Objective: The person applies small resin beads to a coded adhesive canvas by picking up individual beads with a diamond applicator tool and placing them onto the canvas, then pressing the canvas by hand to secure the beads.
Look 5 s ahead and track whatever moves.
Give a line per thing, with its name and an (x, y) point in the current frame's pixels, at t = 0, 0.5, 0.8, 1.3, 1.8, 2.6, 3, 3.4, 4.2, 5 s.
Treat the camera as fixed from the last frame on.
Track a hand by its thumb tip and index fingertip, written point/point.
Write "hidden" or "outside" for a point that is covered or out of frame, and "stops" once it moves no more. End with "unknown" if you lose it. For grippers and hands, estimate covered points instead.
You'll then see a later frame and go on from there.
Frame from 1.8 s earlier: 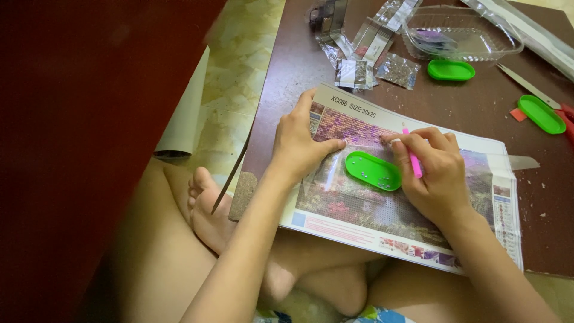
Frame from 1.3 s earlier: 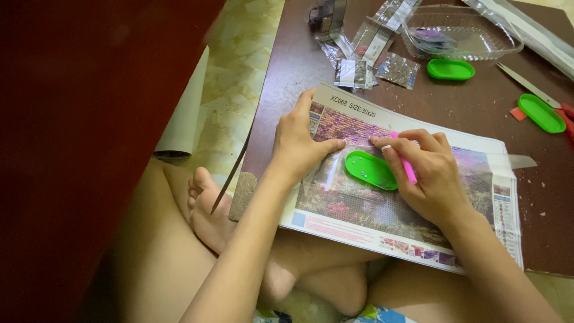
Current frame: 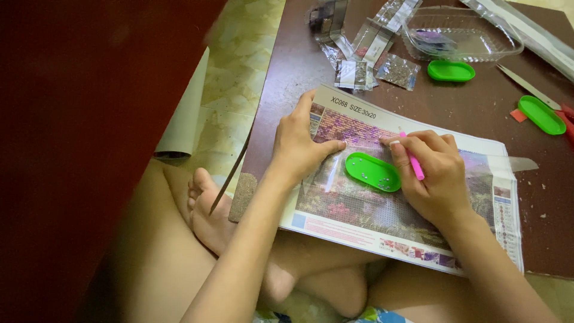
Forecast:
pink applicator pen: (413, 157) (413, 156) (414, 157) (405, 160) (440, 144) (434, 165) (434, 166) (456, 135) (439, 124) (438, 127)
right hand: (393, 148)/(386, 140) (395, 149)/(390, 142) (397, 149)/(391, 143) (386, 155)/(379, 143) (419, 136)/(415, 120) (409, 159)/(406, 167) (408, 158)/(405, 165) (425, 125)/(423, 131) (414, 117)/(413, 124) (413, 120)/(411, 129)

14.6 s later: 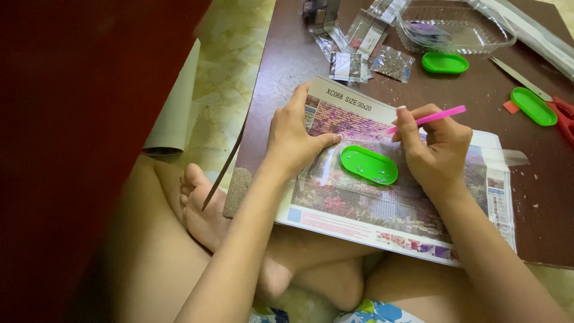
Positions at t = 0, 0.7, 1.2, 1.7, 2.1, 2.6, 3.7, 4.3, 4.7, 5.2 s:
pink applicator pen: (426, 119) (423, 166) (416, 162) (407, 158) (448, 167) (519, 183) (537, 169) (375, 146) (382, 144) (427, 143)
green oval bead tray: (369, 164) (369, 164) (369, 164) (373, 153) (407, 156) (480, 163) (518, 145) stops
printed diamond painting canvas: (397, 179) (392, 154) (391, 152) (390, 162) stops
left hand: (334, 143)/(318, 87) (330, 133)/(310, 82) (326, 113)/(279, 68) (334, 181)/(340, 151) (358, 211)/(364, 186) (380, 192)/(388, 139) (381, 161)/(370, 125) (368, 159)/(370, 123) (362, 158)/(361, 116) (342, 142)/(320, 109)
right hand: (401, 115)/(401, 124) (403, 166)/(403, 152) (396, 166)/(401, 150) (373, 182)/(387, 152) (407, 178)/(426, 154) (471, 184)/(497, 174) (498, 166)/(536, 159) (358, 149)/(363, 121) (360, 145)/(372, 116) (406, 142)/(421, 117)

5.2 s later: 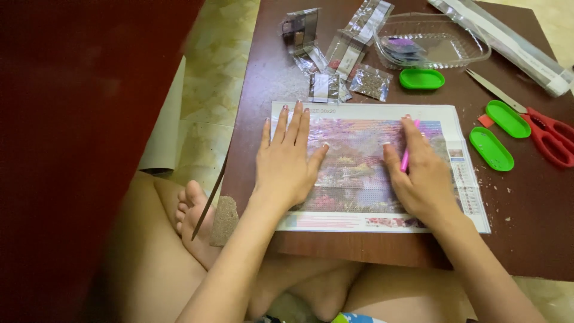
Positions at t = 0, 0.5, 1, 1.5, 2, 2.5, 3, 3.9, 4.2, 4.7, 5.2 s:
pink applicator pen: (410, 145) (352, 145) (345, 146) (426, 142) (349, 155) (392, 157) (429, 152) (374, 145) (373, 145) (372, 144) (378, 132)
left hand: (326, 146)/(305, 114) (324, 146)/(307, 112) (324, 150)/(309, 112) (324, 146)/(304, 109) (324, 148)/(305, 107) (324, 146)/(304, 107) (324, 145)/(304, 108) (323, 146)/(303, 108) (333, 149)/(330, 121) (340, 162)/(330, 129) (325, 154)/(308, 120)
right hand: (389, 145)/(404, 120) (327, 158)/(340, 117) (319, 157)/(332, 123) (403, 149)/(419, 119) (328, 174)/(338, 128) (365, 168)/(387, 131) (402, 162)/(421, 130) (349, 160)/(363, 123) (346, 160)/(359, 126) (345, 159)/(358, 125) (358, 135)/(363, 109)

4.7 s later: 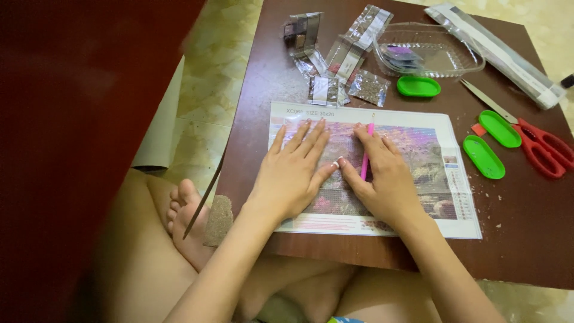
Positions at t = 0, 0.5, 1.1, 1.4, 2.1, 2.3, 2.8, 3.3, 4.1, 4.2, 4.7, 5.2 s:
pink applicator pen: (367, 150) (373, 138) (329, 95) (333, 87) (315, 113) (313, 117) (310, 118) (300, 121) (310, 119) (304, 124) (299, 122) (297, 125)
left hand: (335, 166)/(327, 134) (321, 158)/(305, 123) (313, 153)/(292, 121) (311, 151)/(287, 121) (310, 153)/(282, 120) (309, 155)/(281, 122) (308, 155)/(281, 121) (306, 154)/(281, 122) (311, 155)/(275, 122) (311, 157)/(274, 122) (309, 161)/(275, 125) (305, 163)/(274, 123)
right hand: (340, 163)/(354, 131) (354, 141)/(359, 116) (325, 103)/(334, 95) (315, 91)/(321, 95) (296, 120)/(306, 124) (293, 120)/(302, 125) (291, 121)/(300, 125) (283, 129)/(293, 132) (295, 119)/(299, 119) (290, 128)/(295, 129) (286, 123)/(290, 125) (284, 128)/(289, 129)

